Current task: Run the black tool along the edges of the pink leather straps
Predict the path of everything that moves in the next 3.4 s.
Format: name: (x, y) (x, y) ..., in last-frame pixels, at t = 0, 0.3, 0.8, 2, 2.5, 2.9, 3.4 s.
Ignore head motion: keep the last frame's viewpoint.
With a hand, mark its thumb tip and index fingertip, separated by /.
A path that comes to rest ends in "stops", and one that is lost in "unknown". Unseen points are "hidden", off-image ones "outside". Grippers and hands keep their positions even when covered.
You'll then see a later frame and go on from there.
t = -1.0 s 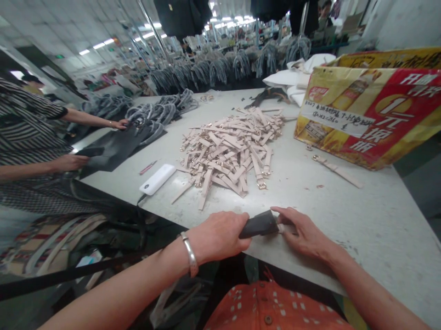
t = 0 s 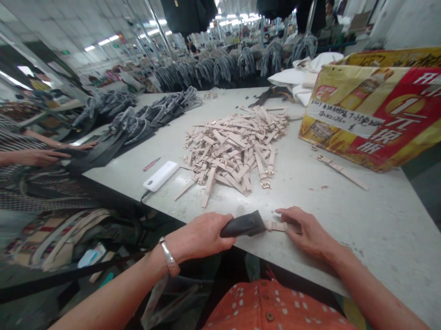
black handheld trimmer tool: (243, 225) (251, 217) (240, 226) (265, 223) (255, 230) (267, 225) (250, 239)
pink leather strap with buckle: (279, 226) (282, 226) (278, 232) (294, 233) (290, 232) (296, 234) (290, 240)
left hand: (234, 237)/(232, 232) (244, 230)/(239, 226) (230, 242)/(227, 239) (256, 238)/(251, 233) (246, 243)/(241, 239) (258, 240)/(253, 235) (242, 255)/(238, 248)
right hand: (291, 230)/(276, 215) (289, 229)/(282, 225) (288, 238)/(279, 239) (291, 237)/(281, 213) (291, 237)/(280, 214) (292, 237)/(280, 211) (291, 237)/(278, 215)

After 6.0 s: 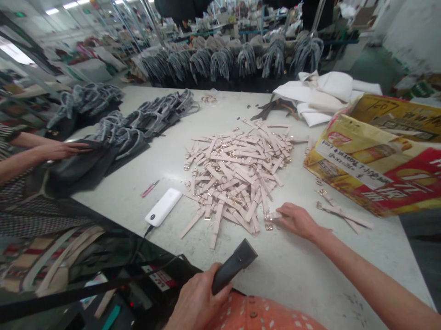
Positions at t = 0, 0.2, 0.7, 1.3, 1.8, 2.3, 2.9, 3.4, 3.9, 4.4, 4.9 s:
black handheld trimmer tool: (234, 264) (239, 262) (252, 261) (255, 255) (259, 260) (246, 261) (235, 271) (238, 272) (251, 265) (239, 271) (234, 263)
pink leather strap with buckle: (280, 217) (276, 243) (279, 254) (281, 254) (285, 259) (286, 259) (273, 259) (275, 256) (274, 258) (269, 263) (268, 260)
left hand: (226, 285)/(224, 275) (233, 284)/(228, 274) (244, 279)/(239, 270) (249, 270)/(244, 265) (253, 276)/(246, 272) (242, 279)/(236, 273) (230, 291)/(225, 285) (231, 292)/(226, 286) (242, 284)/(237, 277) (230, 287)/(226, 282) (228, 282)/(223, 277)
right hand: (280, 226)/(277, 218) (275, 247)/(271, 237) (277, 259)/(273, 252) (279, 258)/(275, 252) (286, 262)/(280, 259) (284, 259)/(281, 258) (270, 256)/(266, 259) (269, 263)/(262, 261) (271, 262)/(266, 255) (269, 262)/(264, 255) (268, 260)/(261, 255)

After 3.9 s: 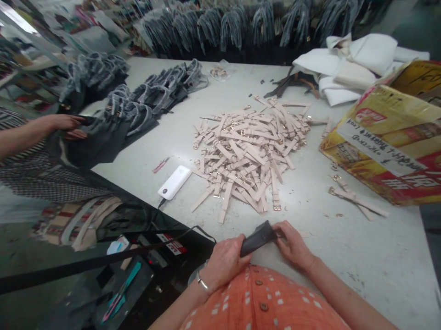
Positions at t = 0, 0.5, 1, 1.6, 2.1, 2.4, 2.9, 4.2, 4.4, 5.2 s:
black handheld trimmer tool: (257, 239) (246, 243) (241, 236) (255, 242) (255, 242) (253, 242) (255, 244) (243, 246) (244, 245) (247, 243)
pink leather strap with buckle: (280, 235) (277, 238) (275, 236) (281, 235) (282, 235) (281, 235) (282, 236) (343, 202) stops
pink leather strap with buckle: (275, 188) (275, 188) (275, 188) (275, 188) (275, 188) (275, 188) (275, 188) (271, 214) (272, 232) (275, 234)
left hand: (248, 254)/(243, 249) (237, 256)/(233, 251) (235, 252)/(230, 247) (248, 257)/(242, 249) (246, 259)/(241, 251) (246, 255)/(239, 249) (244, 259)/(239, 252) (236, 263)/(230, 258) (236, 261)/(232, 257) (239, 258)/(235, 254)
right hand: (276, 238)/(272, 232) (274, 239)/(270, 232) (273, 237)/(267, 232) (275, 237)/(270, 222) (275, 237)/(270, 221) (275, 238)/(269, 221) (275, 238)/(270, 223) (270, 218)/(270, 216) (267, 233)/(264, 230) (273, 237)/(269, 229)

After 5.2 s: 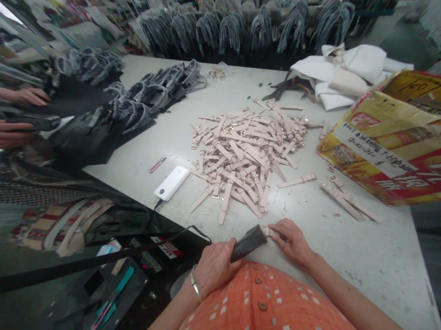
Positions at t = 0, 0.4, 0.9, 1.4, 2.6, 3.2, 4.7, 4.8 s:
black handheld trimmer tool: (247, 244) (251, 245) (241, 248) (223, 254) (244, 241) (243, 239) (256, 244) (260, 242)
pink leather strap with buckle: (275, 234) (276, 233) (271, 230) (259, 232) (271, 231) (274, 233) stops
left hand: (240, 259)/(235, 255) (243, 260)/(238, 255) (234, 265)/(228, 262) (217, 271)/(213, 270) (234, 256)/(231, 250) (234, 253)/(231, 248) (246, 262)/(243, 250) (249, 261)/(247, 249)
right hand: (272, 237)/(268, 229) (273, 235)/(270, 233) (270, 232)/(271, 236) (257, 234)/(258, 238) (262, 223)/(263, 226) (273, 237)/(270, 229) (275, 235)/(270, 230) (275, 235)/(270, 230)

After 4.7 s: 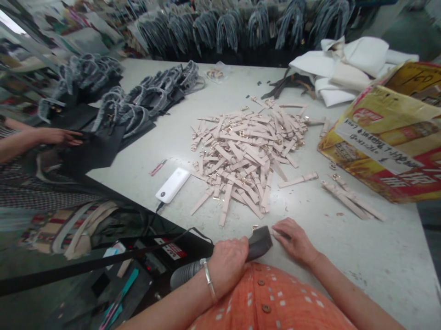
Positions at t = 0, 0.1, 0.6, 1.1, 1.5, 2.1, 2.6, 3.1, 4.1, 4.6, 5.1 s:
black handheld trimmer tool: (257, 245) (261, 243) (248, 234) (256, 229) (246, 238) (243, 238) (244, 239) (246, 245) (246, 241) (247, 242) (250, 238)
pink leather strap with buckle: (278, 233) (278, 233) (278, 232) (281, 232) (277, 233) (288, 226) (347, 195) (357, 201) stops
pink leather strap with buckle: (299, 180) (299, 180) (299, 180) (299, 180) (299, 180) (299, 180) (299, 180) (293, 197) (279, 236) (276, 233) (278, 230)
left hand: (247, 264)/(244, 251) (250, 262)/(247, 250) (241, 248)/(234, 244) (247, 242)/(242, 237) (236, 251)/(232, 247) (237, 253)/(233, 249) (236, 255)/(233, 251) (240, 262)/(235, 255) (239, 260)/(234, 254) (238, 258)/(235, 253) (240, 253)/(237, 248)
right hand: (276, 236)/(271, 230) (276, 235)/(271, 230) (277, 235)/(272, 229) (276, 235)/(272, 228) (274, 236)/(270, 228) (292, 230)/(289, 223) (331, 188)/(335, 180) unknown

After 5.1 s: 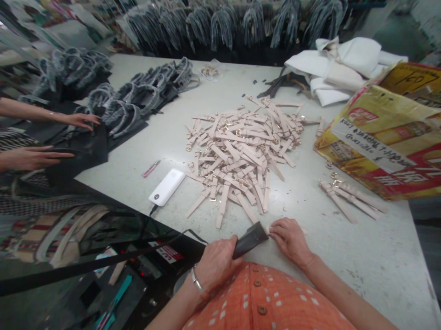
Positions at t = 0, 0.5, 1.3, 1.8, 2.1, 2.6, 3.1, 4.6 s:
black handheld trimmer tool: (249, 240) (251, 242) (255, 237) (255, 244) (254, 241) (263, 245) (264, 231) (251, 241)
pink leather strap with buckle: (277, 231) (282, 228) (282, 231) (284, 232) (281, 232) (286, 232) (287, 231) (279, 241)
left hand: (240, 256)/(236, 251) (242, 257)/(238, 251) (247, 250)/(241, 247) (245, 259)/(240, 254) (248, 253)/(242, 250) (252, 260)/(247, 253) (257, 245)/(250, 239) (243, 258)/(238, 253)
right hand: (271, 234)/(270, 235) (268, 226)/(269, 230) (277, 235)/(272, 230) (277, 234)/(273, 229) (280, 235)/(275, 228) (283, 235)/(279, 228) (283, 234)/(279, 229) (280, 246)/(280, 240)

